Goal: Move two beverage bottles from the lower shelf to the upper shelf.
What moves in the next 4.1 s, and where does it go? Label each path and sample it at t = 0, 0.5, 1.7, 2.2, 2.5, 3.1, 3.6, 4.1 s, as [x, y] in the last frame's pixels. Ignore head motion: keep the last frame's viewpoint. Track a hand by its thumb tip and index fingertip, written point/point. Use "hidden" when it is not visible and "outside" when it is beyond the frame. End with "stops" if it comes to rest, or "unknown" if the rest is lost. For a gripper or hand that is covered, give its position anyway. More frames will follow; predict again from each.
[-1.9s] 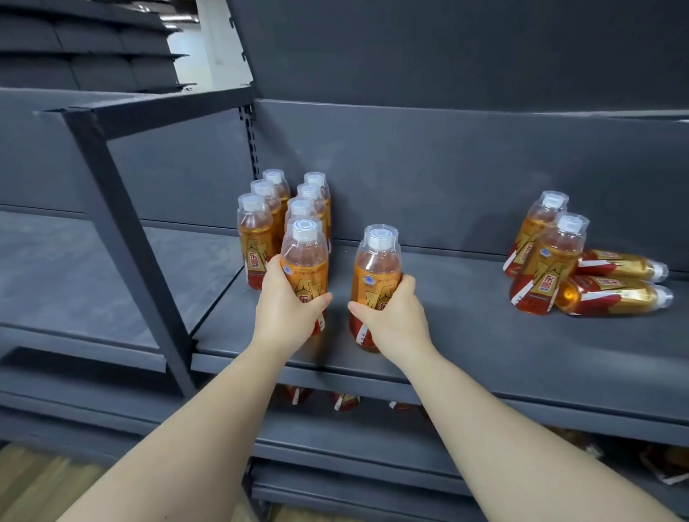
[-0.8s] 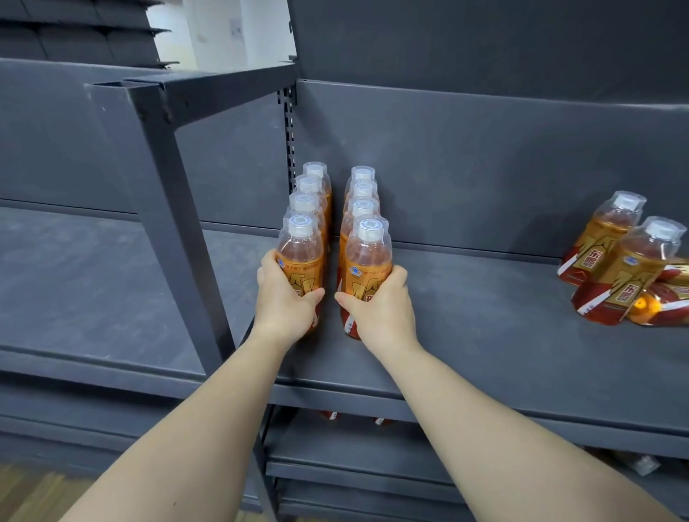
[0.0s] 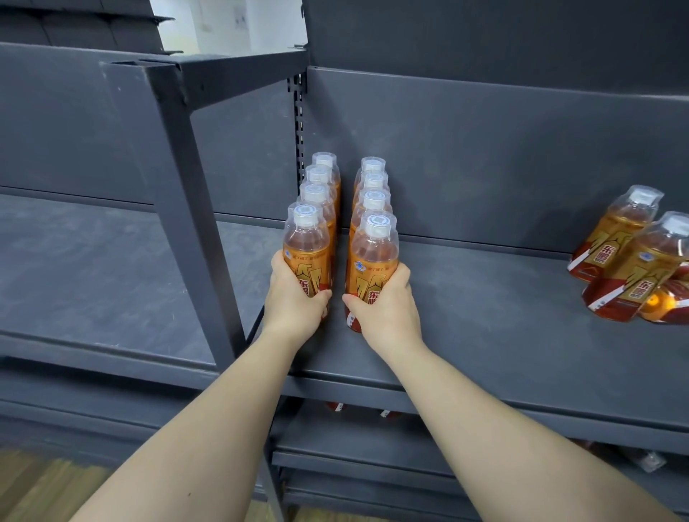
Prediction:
left hand: [328, 288]/[289, 249] [329, 287]/[289, 249] [332, 300]/[297, 277] [416, 348]/[387, 316] [512, 371]/[473, 322] outside/[650, 348] outside/[665, 335] [662, 314]/[629, 282]
right hand: [346, 290]/[390, 264] [343, 290]/[389, 265] [361, 323]/[391, 294] [441, 355]/[449, 317] [542, 372]/[541, 332] outside outside outside

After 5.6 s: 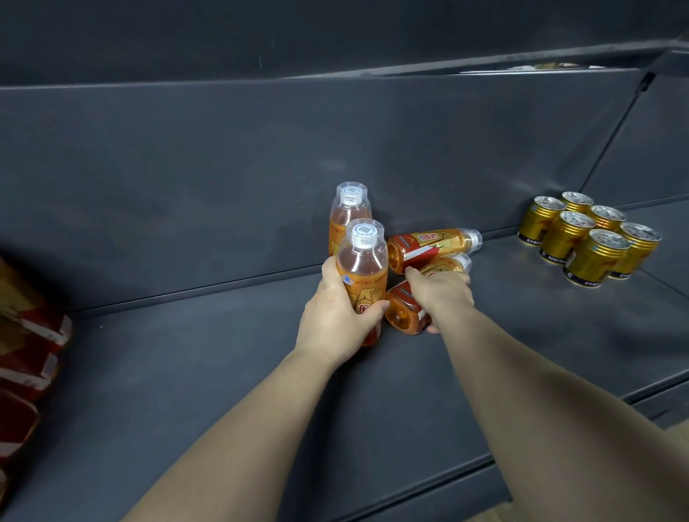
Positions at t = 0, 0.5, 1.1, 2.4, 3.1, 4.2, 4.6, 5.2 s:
amber drink bottle with clear cap: [362, 278] [356, 282] [339, 288] [339, 287] [225, 435] outside outside outside
amber drink bottle with clear cap: [424, 295] [425, 276] [404, 293] [404, 292] [338, 396] outside outside outside
left hand: [387, 301]/[344, 256] [382, 300]/[336, 260] [369, 309]/[318, 268] [369, 311]/[324, 276] [274, 454]/[204, 411] outside outside outside
right hand: [407, 268]/[456, 284] [406, 277]/[453, 265] [377, 329]/[420, 274] [376, 321]/[420, 282] [300, 440]/[358, 370] outside outside outside

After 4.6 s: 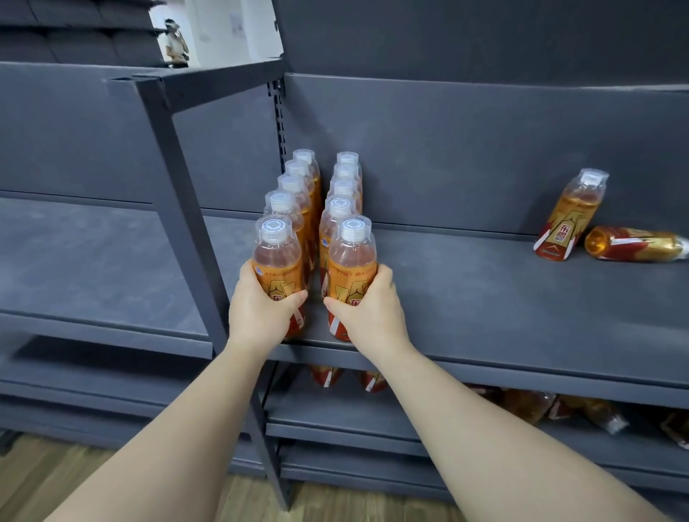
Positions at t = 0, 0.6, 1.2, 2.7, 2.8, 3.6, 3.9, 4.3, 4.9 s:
left hand: [304, 288]/[266, 256] [302, 285]/[263, 252] [300, 296]/[264, 259] [301, 298]/[264, 264] [303, 299]/[263, 263] [294, 331]/[264, 300] [346, 346]/[321, 318] [458, 353]/[426, 307] [597, 361]/[558, 317]
right hand: [325, 293]/[370, 264] [312, 296]/[361, 265] [312, 300]/[359, 272] [311, 300]/[360, 272] [309, 300]/[360, 272] [339, 342]/[378, 297] [391, 344]/[409, 306] [474, 339]/[475, 304] [629, 351]/[620, 319]

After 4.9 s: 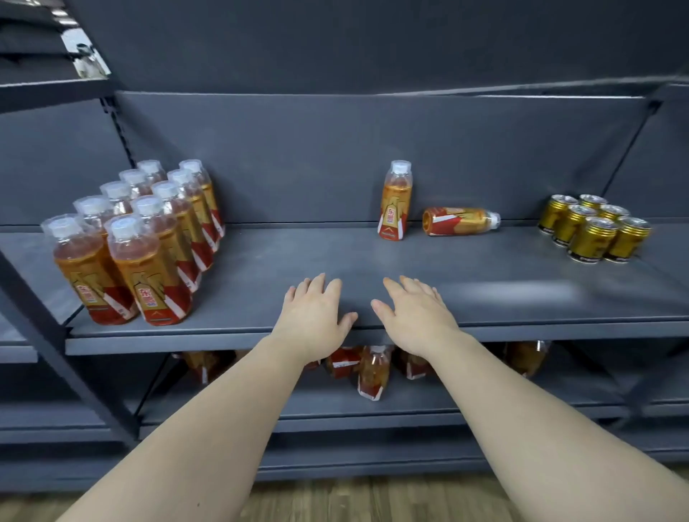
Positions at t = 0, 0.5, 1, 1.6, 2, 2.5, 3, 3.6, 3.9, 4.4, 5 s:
amber drink bottle with clear cap: [395, 201] [395, 201] [395, 201] [395, 201] [394, 198] [393, 199] [394, 199] [361, 201] [342, 202] stops
amber drink bottle with clear cap: [459, 222] [459, 222] [459, 222] [459, 222] [456, 224] [455, 232] [457, 233] [418, 214] [386, 217] stops
left hand: [353, 310]/[336, 280] [399, 285]/[387, 260] [395, 246]/[386, 231] [393, 229]/[384, 212] [406, 216]/[379, 194] [408, 209]/[381, 193] [408, 208]/[382, 195] [376, 208]/[351, 197] [356, 211]/[332, 200] [357, 215]/[330, 200] [355, 217]/[331, 203]
right hand: [375, 298]/[385, 275] [419, 284]/[430, 267] [415, 249]/[429, 238] [425, 232]/[437, 222] [446, 217]/[466, 216] [455, 205]/[474, 225] [450, 210]/[469, 226] [408, 213]/[434, 192] [379, 220]/[398, 191] [365, 223]/[393, 203] [366, 222]/[392, 206]

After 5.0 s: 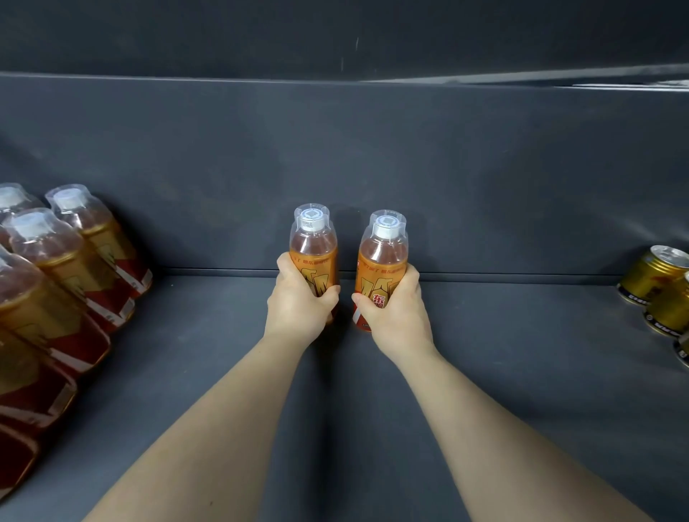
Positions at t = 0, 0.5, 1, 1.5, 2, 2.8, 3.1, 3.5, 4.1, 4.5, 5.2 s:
amber drink bottle with clear cap: [313, 258] [314, 259] [203, 238] [175, 238] [180, 238] stops
amber drink bottle with clear cap: [381, 268] [382, 267] [285, 253] [234, 247] [235, 244] [241, 242] [243, 242] [244, 242] [236, 238] stops
left hand: [336, 283]/[299, 257] [333, 282]/[302, 259] [218, 258]/[177, 238] [184, 253]/[145, 231] [184, 257]/[150, 233] [187, 258]/[145, 232] [187, 260]/[144, 233] [192, 264]/[136, 238] [190, 305]/[170, 289] [219, 386]/[202, 356] outside
right hand: [354, 292]/[398, 263] [353, 289]/[395, 264] [250, 271]/[291, 248] [195, 265]/[238, 241] [192, 262]/[238, 241] [199, 264]/[244, 244] [199, 266]/[245, 244] [202, 275]/[248, 251] [203, 312]/[240, 280] [230, 387]/[260, 338] outside

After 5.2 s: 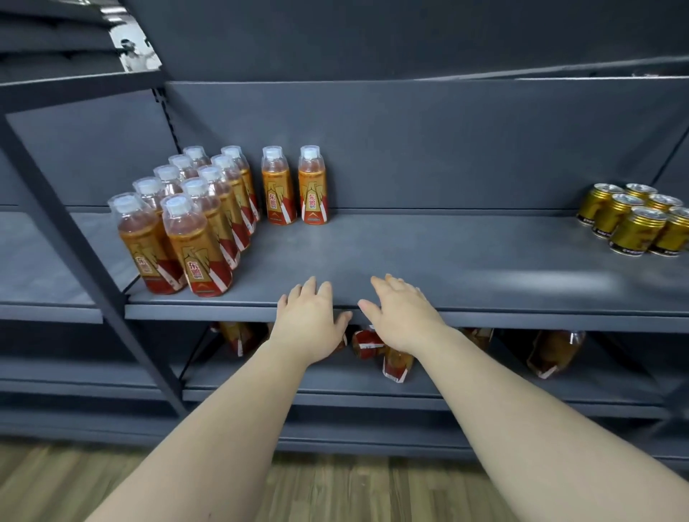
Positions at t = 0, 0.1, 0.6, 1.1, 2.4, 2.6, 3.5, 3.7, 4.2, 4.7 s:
amber drink bottle with clear cap: [397, 365] [397, 365] [397, 365] [397, 365] [397, 365] [398, 351] [401, 357] [401, 363] stops
amber drink bottle with clear cap: hidden hidden hidden hidden [439, 339] [439, 339] [438, 343] [436, 350] stops
left hand: [348, 309]/[327, 288] [339, 314]/[320, 300] [310, 335]/[297, 302] [371, 353]/[367, 326] [397, 368]/[383, 332] [408, 363]/[383, 325] [412, 360]/[390, 339] [411, 363]/[395, 343] [417, 369]/[394, 338] [413, 366]/[393, 336]
right hand: [362, 297]/[373, 274] [351, 303]/[362, 277] [324, 326]/[338, 298] [388, 338]/[405, 314] [433, 360]/[454, 356] [428, 352]/[455, 343] [425, 344]/[450, 335] [421, 350]/[448, 337] stops

